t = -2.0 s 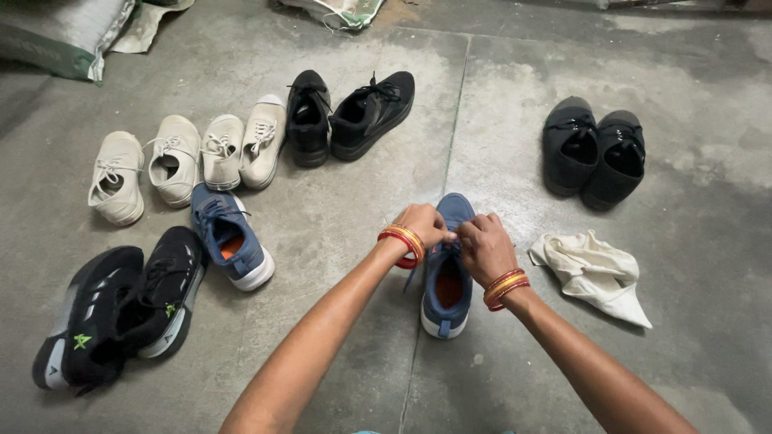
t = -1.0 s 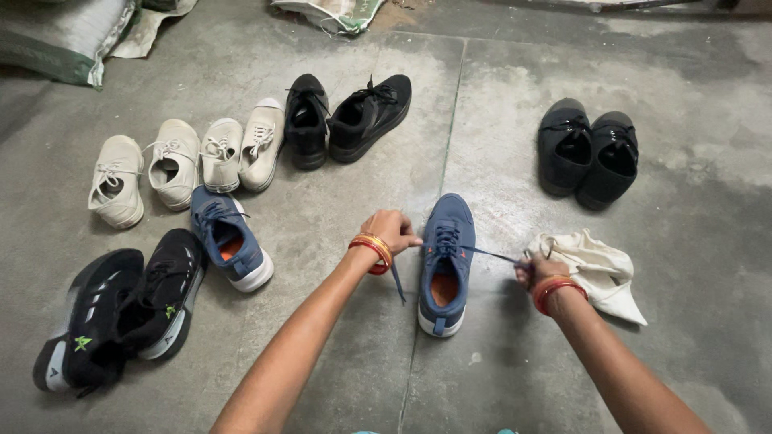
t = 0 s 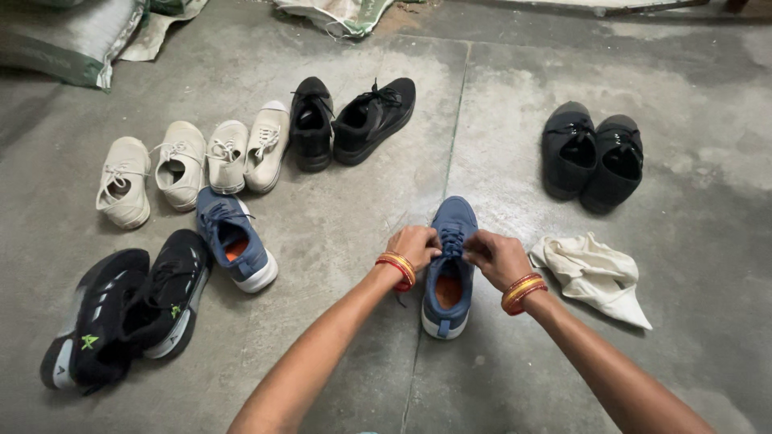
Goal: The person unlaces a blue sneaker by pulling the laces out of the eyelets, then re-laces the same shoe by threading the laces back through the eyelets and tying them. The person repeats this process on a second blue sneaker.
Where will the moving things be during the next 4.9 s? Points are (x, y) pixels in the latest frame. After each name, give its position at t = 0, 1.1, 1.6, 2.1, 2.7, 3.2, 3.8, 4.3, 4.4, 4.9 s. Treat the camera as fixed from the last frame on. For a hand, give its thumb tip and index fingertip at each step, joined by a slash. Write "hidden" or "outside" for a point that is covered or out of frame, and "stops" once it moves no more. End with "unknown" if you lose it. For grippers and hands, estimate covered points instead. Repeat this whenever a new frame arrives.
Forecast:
left hand: (439, 251)/(436, 246) (436, 248)/(438, 241) (444, 236)/(446, 232) (448, 242)/(452, 237) (449, 237)/(443, 233) (453, 238)/(445, 233) (450, 239)/(443, 242) (453, 237)/(445, 240) (452, 237)/(445, 240) (449, 228)/(441, 231)
right hand: (464, 256)/(467, 246) (466, 249)/(460, 252) (467, 241)/(462, 235) (463, 243)/(460, 232) (459, 244)/(457, 239) (457, 242)/(459, 237) (454, 248)/(462, 241) (447, 248)/(464, 251) (449, 248)/(464, 251) (458, 268)/(460, 270)

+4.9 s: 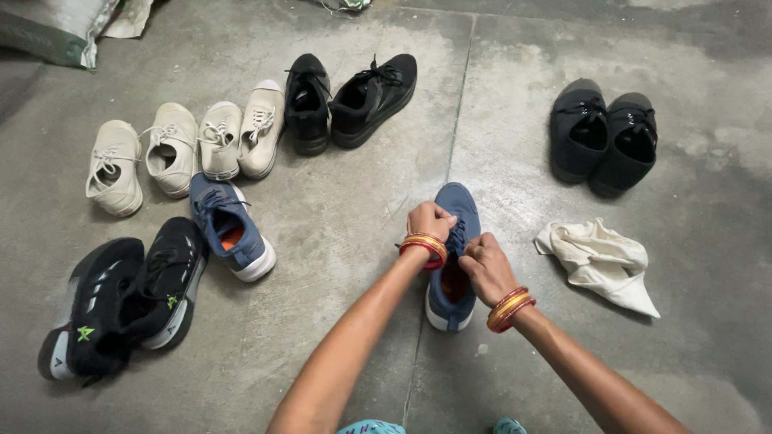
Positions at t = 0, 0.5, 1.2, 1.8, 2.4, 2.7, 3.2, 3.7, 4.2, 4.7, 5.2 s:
left hand: (454, 217)/(446, 220) (451, 217)/(441, 219) (434, 226)/(430, 215) (448, 232)/(451, 221) (450, 221)/(450, 216) (450, 221)/(451, 219) (458, 226)/(447, 228) (452, 231)/(446, 231) (427, 231)/(421, 227) (423, 222)/(425, 217) (442, 256)/(434, 247)
right hand: (464, 259)/(466, 260) (460, 263)/(464, 267) (470, 260)/(476, 250) (500, 226)/(499, 220) (478, 232)/(475, 227) (477, 226)/(478, 216) (463, 233)/(467, 219) (460, 239)/(464, 228) (495, 247)/(487, 251) (496, 236)/(497, 237) (468, 245)/(471, 242)

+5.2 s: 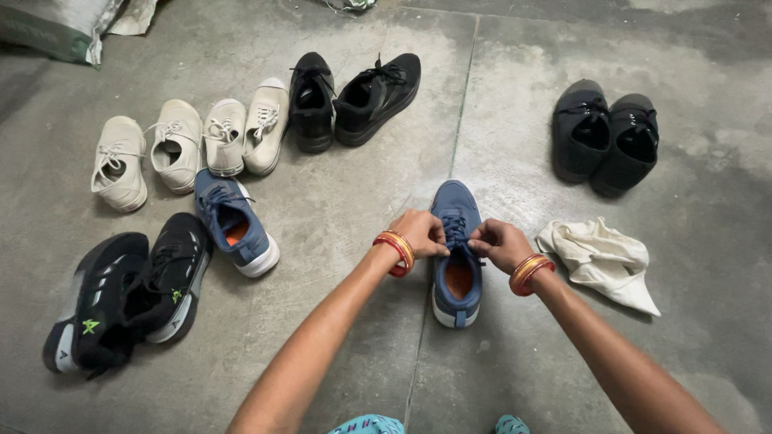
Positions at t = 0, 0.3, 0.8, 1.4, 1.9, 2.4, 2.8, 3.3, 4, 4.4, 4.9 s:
left hand: (446, 253)/(438, 244) (447, 254)/(441, 243) (448, 240)/(444, 231) (445, 231)/(440, 226) (453, 243)/(453, 238) (452, 227)/(453, 219) (458, 226)/(457, 221) (456, 232)/(460, 225) (453, 221)/(446, 220) (446, 221)/(444, 211) (452, 234)/(448, 233)
right hand: (472, 243)/(475, 239) (475, 235)/(474, 225) (467, 256)/(478, 248) (472, 252)/(479, 247) (475, 245)/(471, 247) (481, 226)/(476, 224) (479, 219)/(473, 222) (470, 224)/(468, 219) (483, 228)/(481, 222) (473, 229)/(476, 227) (464, 238)/(468, 234)

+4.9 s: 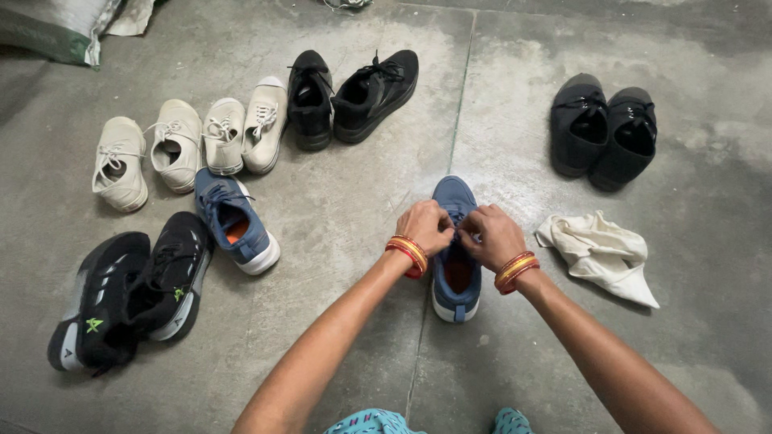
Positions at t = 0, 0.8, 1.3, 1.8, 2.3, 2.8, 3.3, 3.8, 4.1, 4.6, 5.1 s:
left hand: (450, 230)/(447, 228) (395, 178)/(389, 171) (430, 213)/(433, 206) (439, 227)/(450, 227) (443, 232)/(450, 228) (418, 209)/(421, 206) (418, 231)/(428, 218) (436, 236)/(432, 232) (446, 217)/(447, 218) (455, 216)/(454, 212) (455, 232)/(451, 209)
right hand: (462, 234)/(466, 229) (527, 201)/(528, 196) (474, 235)/(474, 225) (465, 251)/(478, 249) (450, 251)/(458, 258) (476, 263)/(481, 263) (500, 243)/(496, 228) (471, 245)/(478, 244) (478, 223)/(468, 230) (476, 218)/(471, 213) (466, 225)/(462, 220)

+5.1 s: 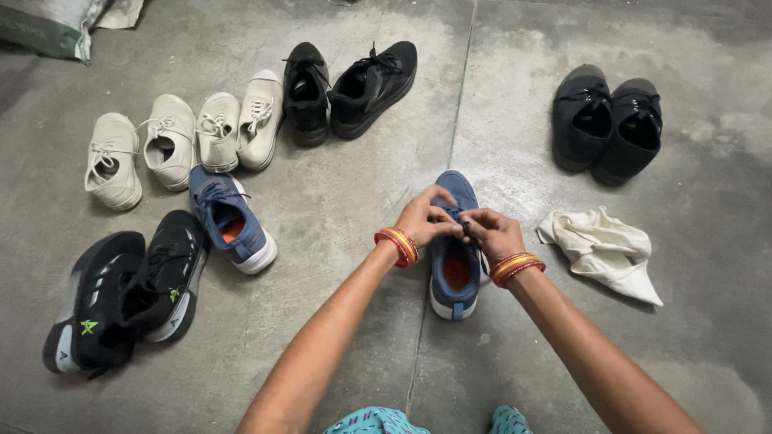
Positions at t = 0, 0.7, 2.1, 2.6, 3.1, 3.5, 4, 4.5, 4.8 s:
blue shoelace: (461, 222) (460, 223) (460, 224) (454, 229) (456, 233) (452, 230) (449, 231) (462, 231) (450, 229)
left hand: (455, 230)/(451, 206) (459, 217)/(448, 216) (461, 214)/(457, 218) (455, 208)/(446, 213) (459, 213)/(449, 213) (432, 237)/(439, 216) (444, 212)/(467, 174) (460, 228)/(453, 217) (436, 222)/(435, 226)
right hand: (466, 222)/(462, 217) (466, 222)/(469, 213) (465, 232)/(472, 236) (465, 250)/(471, 260) (460, 264)/(464, 268) (471, 239)/(471, 253) (464, 243)/(467, 231) (476, 213)/(474, 203) (474, 234)/(474, 225)

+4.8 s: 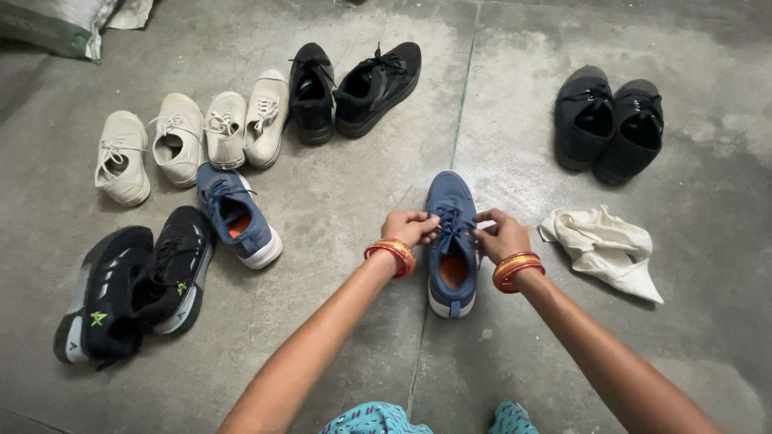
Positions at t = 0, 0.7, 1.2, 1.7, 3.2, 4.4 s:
left hand: (437, 218)/(436, 221) (424, 221)/(435, 202) (414, 210)/(408, 197) (433, 228)/(424, 228) (447, 222)/(442, 213) (447, 217)/(438, 219)
right hand: (474, 229)/(474, 221) (481, 225)/(472, 219) (473, 216)/(464, 219) (468, 217)/(462, 216) (457, 225)/(454, 216) (456, 228)/(468, 221)

